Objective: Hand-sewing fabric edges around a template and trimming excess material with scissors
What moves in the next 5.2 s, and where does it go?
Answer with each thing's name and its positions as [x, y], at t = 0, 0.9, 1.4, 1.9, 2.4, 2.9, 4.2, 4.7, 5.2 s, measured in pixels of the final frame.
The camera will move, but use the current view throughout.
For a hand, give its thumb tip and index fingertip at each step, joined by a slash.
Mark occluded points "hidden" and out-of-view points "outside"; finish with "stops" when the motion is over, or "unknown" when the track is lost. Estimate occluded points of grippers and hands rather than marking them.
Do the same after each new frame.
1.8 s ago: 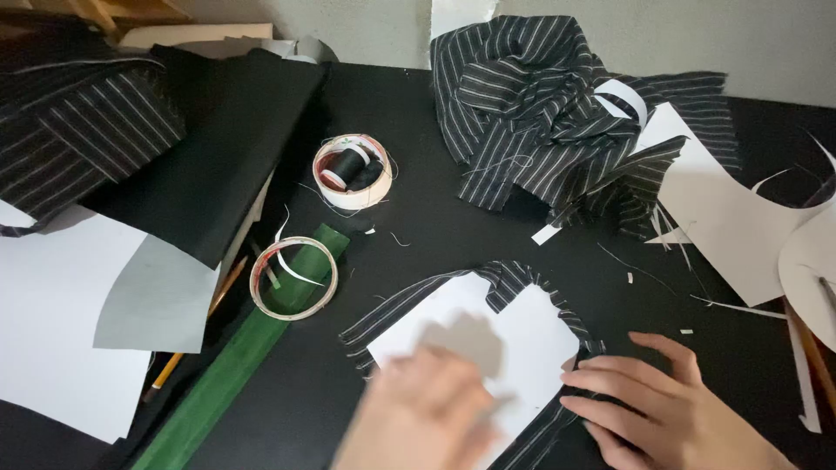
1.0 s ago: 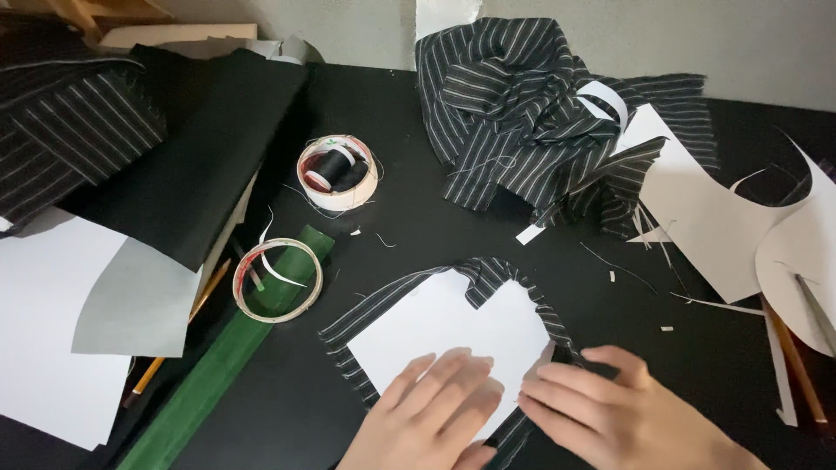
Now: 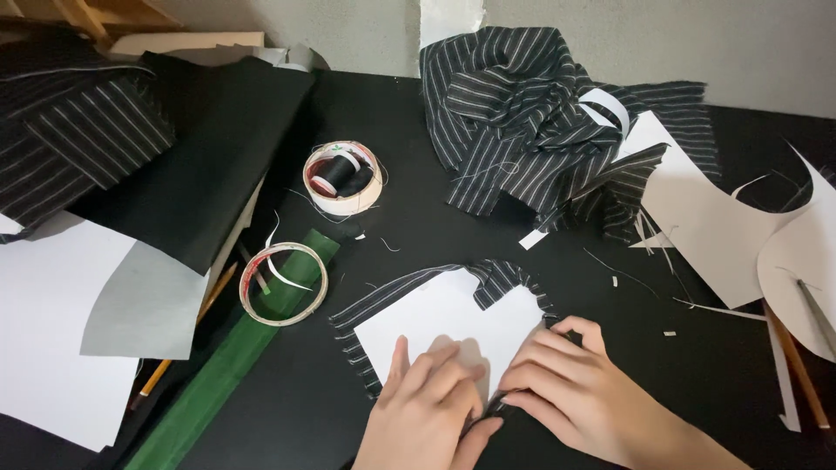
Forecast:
pinstriped fabric panel with white template: [448, 363] [455, 352] [463, 356] [464, 357] [467, 358] [472, 356] [469, 357] [445, 333] [457, 312]
left hand: [496, 422]/[465, 422] [484, 399]/[485, 404] [430, 290]/[409, 252] [432, 287]/[414, 274] [410, 277]/[407, 279] [422, 298]/[424, 284] [440, 287]/[441, 284] [415, 269]/[430, 260] [361, 257]/[387, 187]
right hand: [505, 391]/[510, 398] [521, 452]/[505, 414] [506, 435]/[498, 418] [505, 437]/[501, 422] [507, 439]/[500, 422] [502, 437]/[501, 421] [514, 430]/[512, 428] [636, 299]/[633, 291] outside

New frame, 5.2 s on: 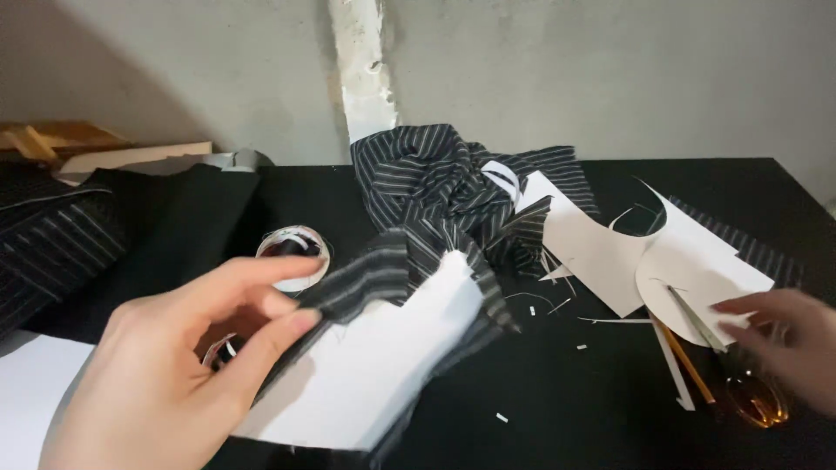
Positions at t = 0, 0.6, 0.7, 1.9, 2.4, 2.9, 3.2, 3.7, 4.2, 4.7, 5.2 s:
pinstriped fabric panel with white template: [376, 355] [394, 469] [349, 465] outside outside outside outside outside outside stops
sewing needle with black thread: hidden hidden hidden hidden hidden hidden [408, 368] [359, 439] [355, 453] [357, 446] [360, 438]
left hand: [299, 326]/[314, 271] [296, 449]/[354, 363] [249, 443]/[300, 360] [221, 449]/[266, 349] [226, 419]/[275, 332] [200, 447]/[257, 357] outside/[194, 435] outside outside outside outside/[253, 423]
right hand: [715, 321]/[708, 304] [481, 392]/[486, 415] [540, 362]/[553, 376] unknown

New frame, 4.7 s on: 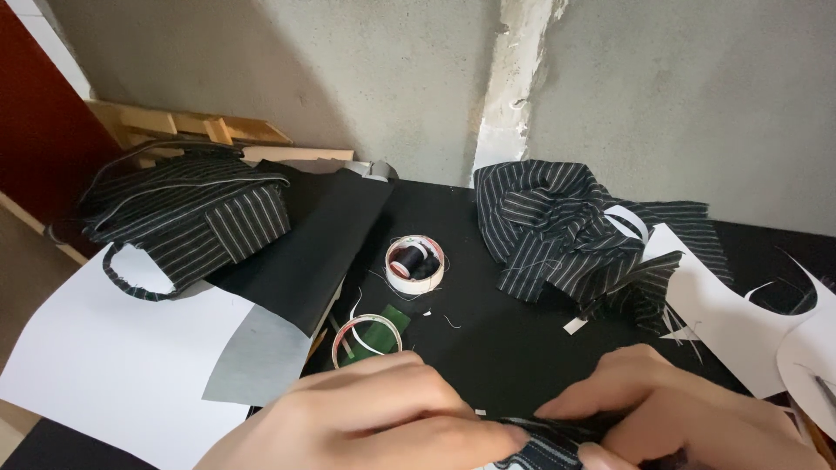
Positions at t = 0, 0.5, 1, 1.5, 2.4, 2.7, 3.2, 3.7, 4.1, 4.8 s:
pinstriped fabric panel with white template: [542, 450] [532, 453] [527, 448] [529, 448] [535, 451] [537, 438] [598, 407] [609, 392] [631, 377] [606, 363]
sewing needle with black thread: [563, 440] [565, 434] [565, 425] [567, 425] [574, 430] [569, 400] [592, 347] [593, 331] [597, 328] [604, 323]
left hand: [492, 467]/[529, 448] [477, 433]/[519, 391] [454, 419]/[508, 391] [456, 428]/[511, 396] [463, 436]/[512, 404] [505, 431]/[520, 386] [559, 344]/[553, 370] [579, 346]/[557, 403] [592, 348]/[581, 363] [558, 324]/[568, 337]
right hand: [621, 462]/outside [601, 445]/outside [588, 435]/outside [599, 444]/outside [594, 438]/outside [587, 410]/[597, 451] [610, 347]/[605, 397] [611, 337]/[600, 377] [624, 329]/[616, 368] [617, 331]/[612, 336]

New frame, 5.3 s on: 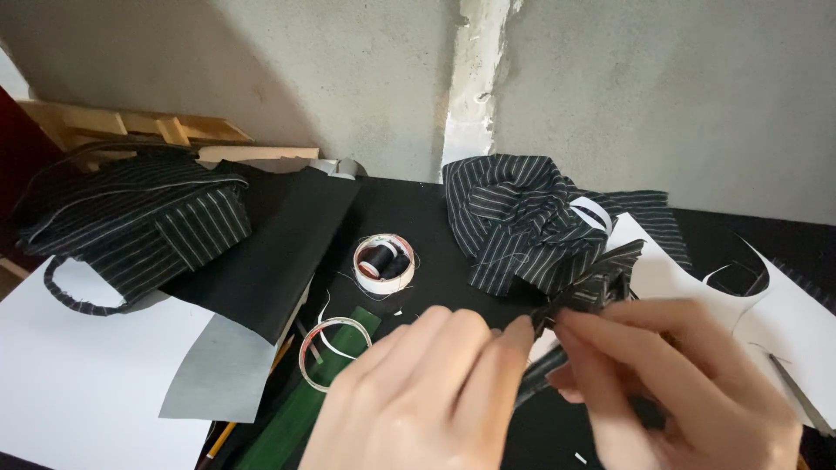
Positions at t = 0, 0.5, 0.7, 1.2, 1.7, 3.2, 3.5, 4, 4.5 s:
pinstriped fabric panel with white template: [549, 350] [513, 380] [521, 402] [531, 414] [529, 419] [559, 363] [562, 370] [535, 315] [531, 332]
sewing needle with black thread: [553, 321] [551, 349] [551, 360] [549, 389] [552, 391] [550, 340] [549, 334] [536, 314] [548, 323]
left hand: [499, 326]/[515, 334] [448, 346]/[484, 327] [458, 363]/[497, 357] [463, 373]/[508, 383] [459, 374]/[506, 383] [498, 342]/[521, 345] [514, 333]/[519, 368] [499, 308]/[500, 327] [500, 348]/[517, 337]
right hand: [572, 334]/[555, 334] [598, 397]/[573, 379] [593, 379]/[596, 382] [579, 377]/[591, 439] [586, 378]/[595, 444] [589, 357]/[571, 367] [574, 350]/[569, 383] [564, 342]/[559, 371] [595, 319]/[584, 300]

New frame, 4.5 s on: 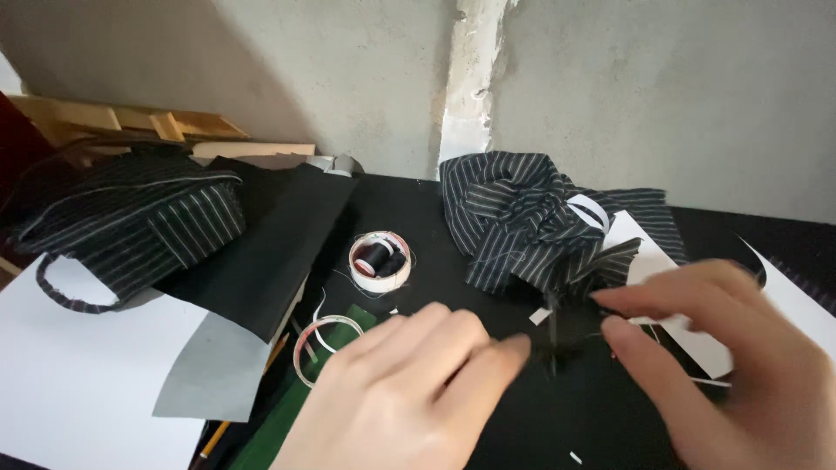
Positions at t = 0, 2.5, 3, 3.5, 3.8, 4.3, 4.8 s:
pinstriped fabric panel with white template: [536, 346] [492, 435] [487, 451] outside [490, 443] [510, 315] [520, 351]
left hand: [503, 362]/[521, 351] [439, 364]/[470, 338] [440, 384]/[476, 368] [485, 427]/[518, 421] [470, 382]/[469, 399] [446, 346]/[474, 334] outside/[489, 270]

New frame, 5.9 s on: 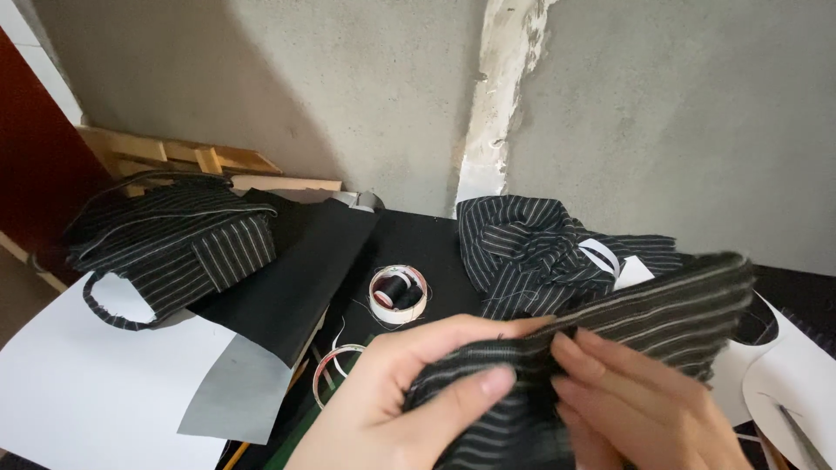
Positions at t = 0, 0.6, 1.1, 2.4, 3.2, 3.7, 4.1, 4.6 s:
pinstriped fabric panel with white template: [555, 376] [553, 401] [551, 411] [543, 422] [564, 362] [568, 360] [575, 366] [559, 347]
sewing needle with black thread: hidden [553, 359] [557, 364] [553, 375] [548, 370] [561, 384] [554, 379] [546, 373]
left hand: [515, 375]/[550, 325] [533, 362]/[567, 339] [541, 369]/[577, 358] [550, 387]/[559, 385] [517, 367]/[549, 359] [510, 396]/[558, 386] [527, 375]/[552, 383] [480, 363]/[535, 363]
right hand: [570, 418]/[559, 369] [565, 372]/[572, 399] [569, 380]/[585, 406] [568, 388]/[585, 418] [574, 377]/[560, 400] [577, 393]/[573, 436] [569, 410]/[577, 456] [557, 390]/[564, 429]

